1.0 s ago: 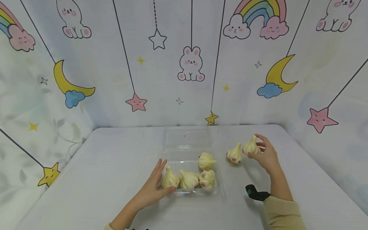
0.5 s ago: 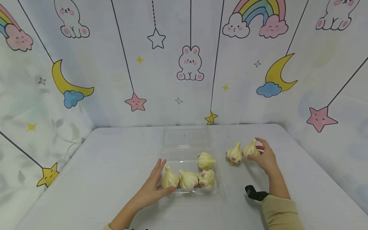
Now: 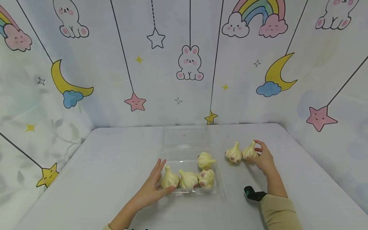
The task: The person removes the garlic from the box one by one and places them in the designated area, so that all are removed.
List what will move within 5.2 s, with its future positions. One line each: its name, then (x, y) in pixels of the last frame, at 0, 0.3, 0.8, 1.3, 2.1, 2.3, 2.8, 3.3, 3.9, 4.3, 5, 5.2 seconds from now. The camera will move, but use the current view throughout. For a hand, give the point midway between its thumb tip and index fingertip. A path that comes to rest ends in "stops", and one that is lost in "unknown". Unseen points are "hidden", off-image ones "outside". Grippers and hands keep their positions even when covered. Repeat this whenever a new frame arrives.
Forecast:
right hand: (253, 150) (252, 150) (251, 149) (253, 144) (249, 139) (245, 138) (234, 139) (220, 143) (210, 150) (205, 155) (198, 157) (198, 157)

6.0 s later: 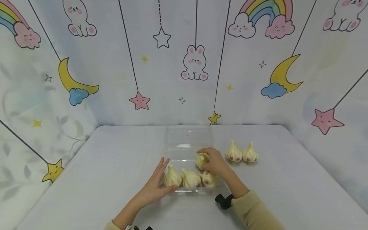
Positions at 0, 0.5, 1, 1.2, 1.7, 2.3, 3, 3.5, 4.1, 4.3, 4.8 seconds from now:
garlic bulb: (202, 162) (202, 162) (204, 156) (207, 155) (216, 151) (226, 147) (244, 141) (253, 140) (262, 141) (265, 142) (268, 147)
right hand: (201, 161) (201, 162) (203, 156) (206, 155) (215, 149) (228, 142) (249, 134) (259, 132) (268, 133) (270, 134) (273, 139)

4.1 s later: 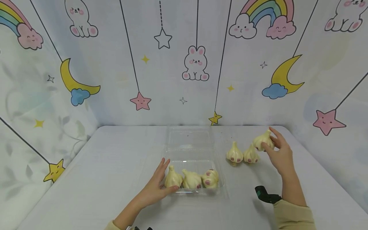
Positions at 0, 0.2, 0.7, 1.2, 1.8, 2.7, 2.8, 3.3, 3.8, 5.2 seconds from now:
garlic bulb: (263, 142) (266, 143) (269, 148) (270, 152) (268, 154) stops
right hand: (269, 134) (271, 135) (274, 140) (274, 146) (272, 148) (269, 148) (270, 149) (271, 150) (272, 148) (257, 137)

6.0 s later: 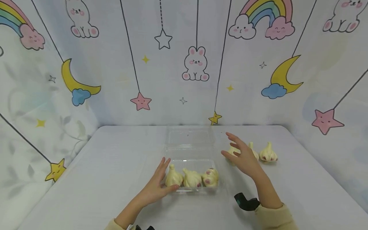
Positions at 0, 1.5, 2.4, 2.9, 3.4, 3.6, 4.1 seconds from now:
garlic bulb: (174, 178) (174, 178) (174, 178) (173, 177) (173, 173) (173, 172) (174, 167)
right hand: (225, 143) (186, 162) (173, 172) (170, 175) (168, 173) (168, 172) (171, 165)

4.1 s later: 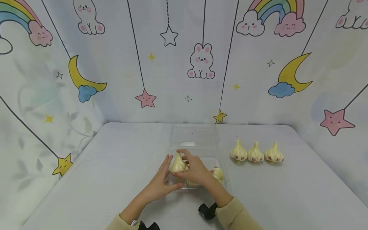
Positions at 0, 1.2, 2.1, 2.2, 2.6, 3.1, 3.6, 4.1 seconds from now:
garlic bulb: (178, 165) (186, 156) (202, 154) (204, 154) (212, 154) (219, 154) (228, 154) (235, 155)
right hand: (176, 163) (185, 154) (201, 152) (203, 152) (211, 152) (219, 152) (228, 151) (235, 152)

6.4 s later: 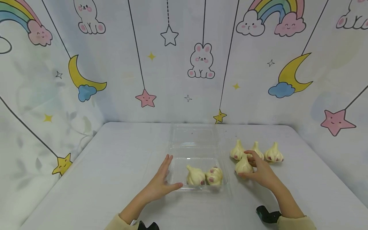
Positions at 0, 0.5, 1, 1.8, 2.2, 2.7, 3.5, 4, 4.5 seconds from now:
right hand: (243, 164) (244, 162) (246, 157) (244, 154) (238, 156) (231, 157) (219, 160) (209, 163) (201, 166)

